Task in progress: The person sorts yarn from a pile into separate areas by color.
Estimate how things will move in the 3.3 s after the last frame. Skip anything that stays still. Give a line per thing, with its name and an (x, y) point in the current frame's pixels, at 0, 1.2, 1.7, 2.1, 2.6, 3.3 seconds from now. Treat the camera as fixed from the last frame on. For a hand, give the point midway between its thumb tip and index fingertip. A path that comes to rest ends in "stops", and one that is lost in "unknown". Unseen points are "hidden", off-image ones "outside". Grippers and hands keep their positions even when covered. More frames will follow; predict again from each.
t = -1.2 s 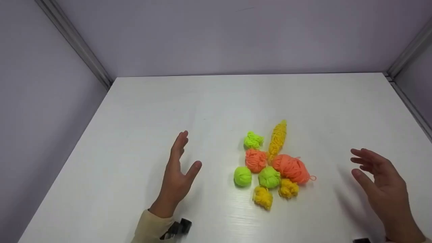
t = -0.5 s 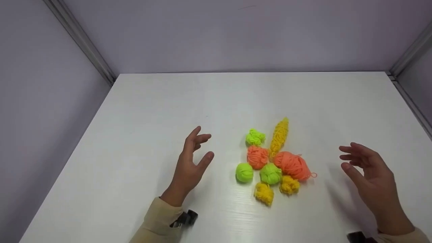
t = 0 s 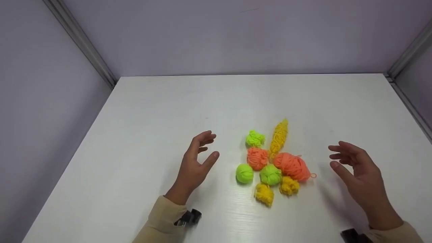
left hand: (216, 141) (229, 140) (234, 140) (237, 140) (244, 136) (248, 143)
right hand: (334, 152) (318, 147) (312, 148) (308, 145) (305, 145) (302, 146)

